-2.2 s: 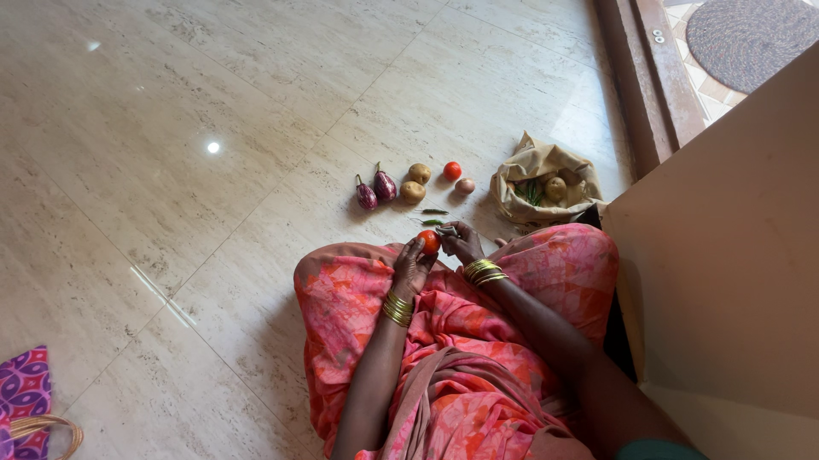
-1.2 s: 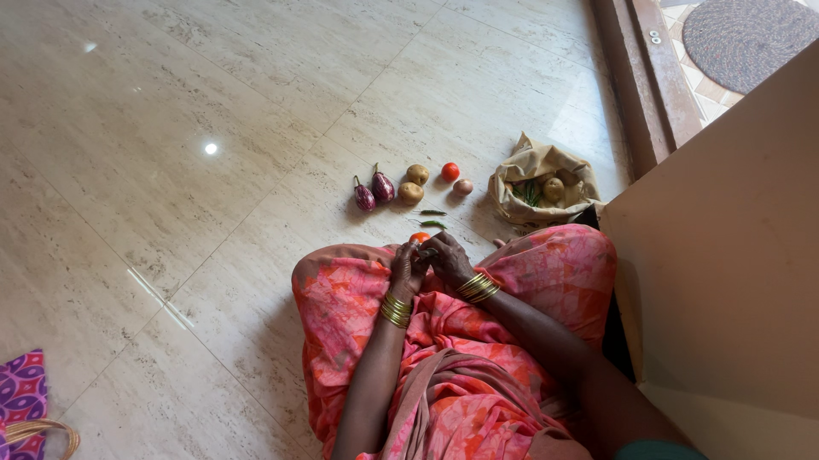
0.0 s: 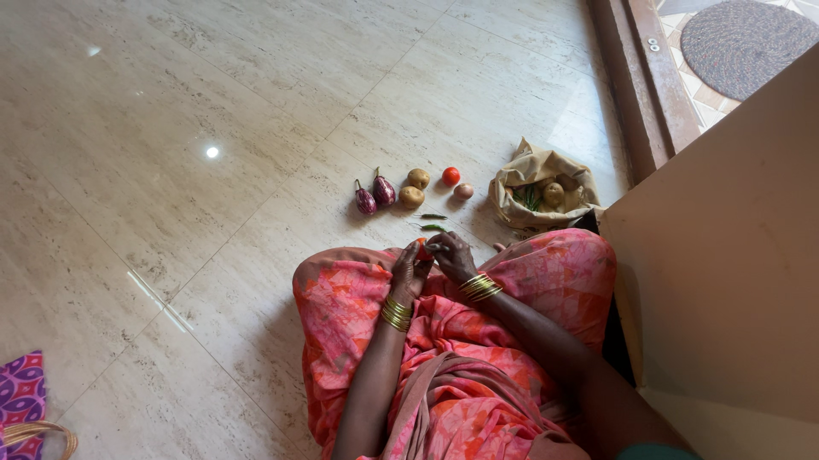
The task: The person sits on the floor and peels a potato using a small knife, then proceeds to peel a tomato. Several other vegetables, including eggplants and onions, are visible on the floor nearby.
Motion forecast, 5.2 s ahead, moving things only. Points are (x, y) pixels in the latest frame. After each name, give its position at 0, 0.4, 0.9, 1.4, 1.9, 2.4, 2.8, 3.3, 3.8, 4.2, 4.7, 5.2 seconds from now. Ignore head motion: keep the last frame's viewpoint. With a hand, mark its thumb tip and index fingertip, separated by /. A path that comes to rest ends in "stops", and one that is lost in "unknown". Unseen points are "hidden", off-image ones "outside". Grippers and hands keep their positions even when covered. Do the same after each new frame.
small flat grey scraper: (433, 247) (430, 250) (428, 250) (427, 251) (431, 244) (427, 249) (423, 252) (419, 257) (421, 254) (423, 251) (428, 247) (432, 243)
left hand: (414, 241)/(418, 238) (408, 242)/(413, 239) (412, 239)/(419, 236) (409, 242)/(419, 237) (414, 244)/(417, 238) (403, 239)/(418, 236) (410, 242)/(416, 238) (396, 244)/(405, 239) (402, 243)/(409, 242) (400, 247)/(401, 241) (404, 245)/(405, 239) (405, 243)/(410, 237)
right hand: (434, 251)/(431, 243) (429, 253)/(428, 245) (427, 265)/(422, 257) (431, 255)/(426, 246) (434, 249)/(430, 241) (428, 262)/(420, 253) (428, 253)/(423, 247) (424, 260)/(418, 253) (418, 267)/(411, 258) (423, 255)/(419, 248) (417, 267)/(410, 260) (431, 247)/(426, 239)

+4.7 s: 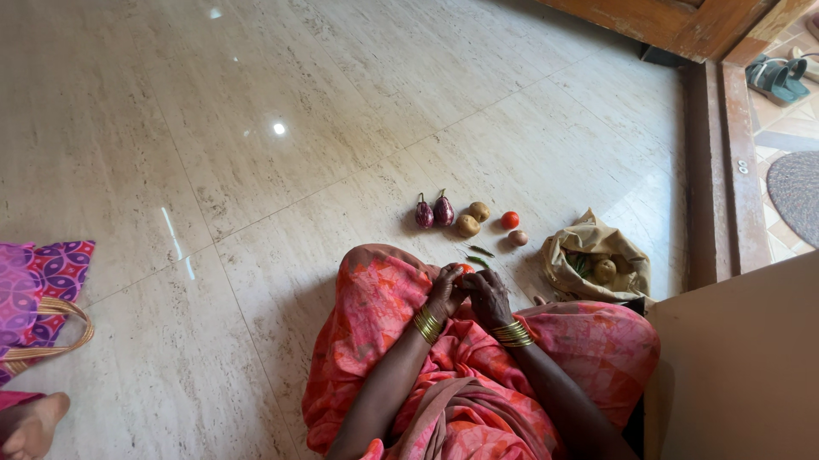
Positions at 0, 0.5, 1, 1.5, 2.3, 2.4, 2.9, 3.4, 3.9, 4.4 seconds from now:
right hand: (469, 287)/(465, 277) (485, 273)/(483, 264) (481, 278)/(479, 268) (481, 281)/(480, 270) (483, 279)/(483, 268) (478, 285)/(475, 274) (488, 274)/(487, 263) (489, 272)/(488, 263) (483, 283)/(479, 271) (489, 272)/(489, 264)

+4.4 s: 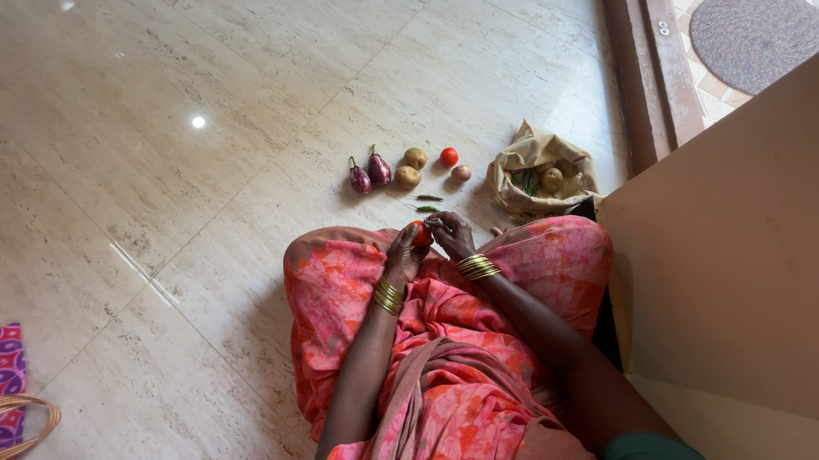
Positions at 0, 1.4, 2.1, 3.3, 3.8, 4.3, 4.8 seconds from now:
right hand: (432, 226)/(430, 218) (436, 223)/(431, 215) (436, 224)/(432, 217) (429, 235)/(424, 225) (431, 227)/(429, 220) (420, 246)/(413, 237) (433, 227)/(429, 218)

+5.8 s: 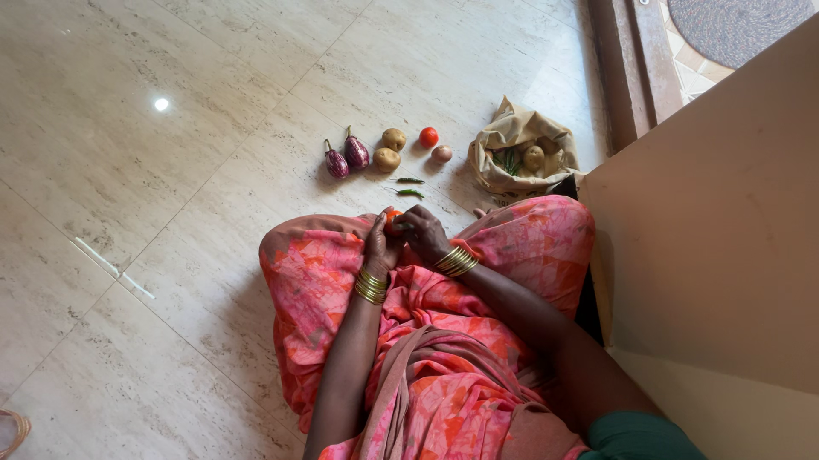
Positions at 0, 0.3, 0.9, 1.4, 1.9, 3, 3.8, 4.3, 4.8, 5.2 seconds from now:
right hand: (404, 229)/(398, 221) (399, 236)/(393, 228) (403, 232)/(398, 223) (416, 209)/(414, 199) (403, 233)/(397, 224) (416, 212)/(413, 203) (416, 213)/(413, 200) (402, 234)/(396, 226) (413, 213)/(410, 205) (405, 227)/(400, 218)

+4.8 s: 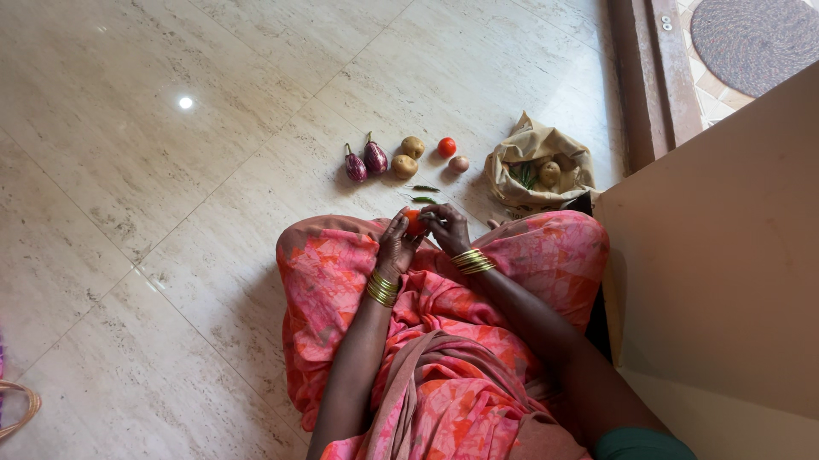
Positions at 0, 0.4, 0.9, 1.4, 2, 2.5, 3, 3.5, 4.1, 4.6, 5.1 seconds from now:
right hand: (426, 219)/(424, 211) (418, 233)/(414, 223) (426, 226)/(422, 216) (432, 218)/(429, 209) (421, 230)/(418, 221) (427, 222)/(424, 214) (443, 210)/(440, 200) (436, 214)/(436, 199) (426, 228)/(421, 219) (434, 219)/(429, 211) (435, 214)/(431, 206)

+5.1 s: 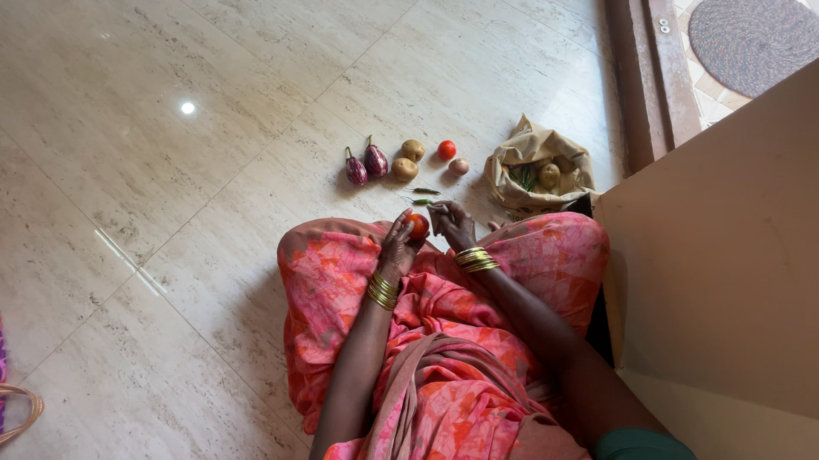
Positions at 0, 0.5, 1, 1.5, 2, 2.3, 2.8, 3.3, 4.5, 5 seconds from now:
small flat grey scraper: (436, 212) (420, 225) (436, 211) (432, 215) (425, 222) (435, 214) (421, 227) (435, 214) (438, 214) (422, 227)
right hand: (436, 214)/(432, 206) (427, 229)/(420, 220) (434, 215)/(430, 210) (432, 219)/(427, 210) (430, 225)/(423, 216) (434, 217)/(429, 210) (427, 229)/(420, 221) (434, 217)/(428, 213) (437, 213)/(432, 208) (430, 230)/(422, 220)

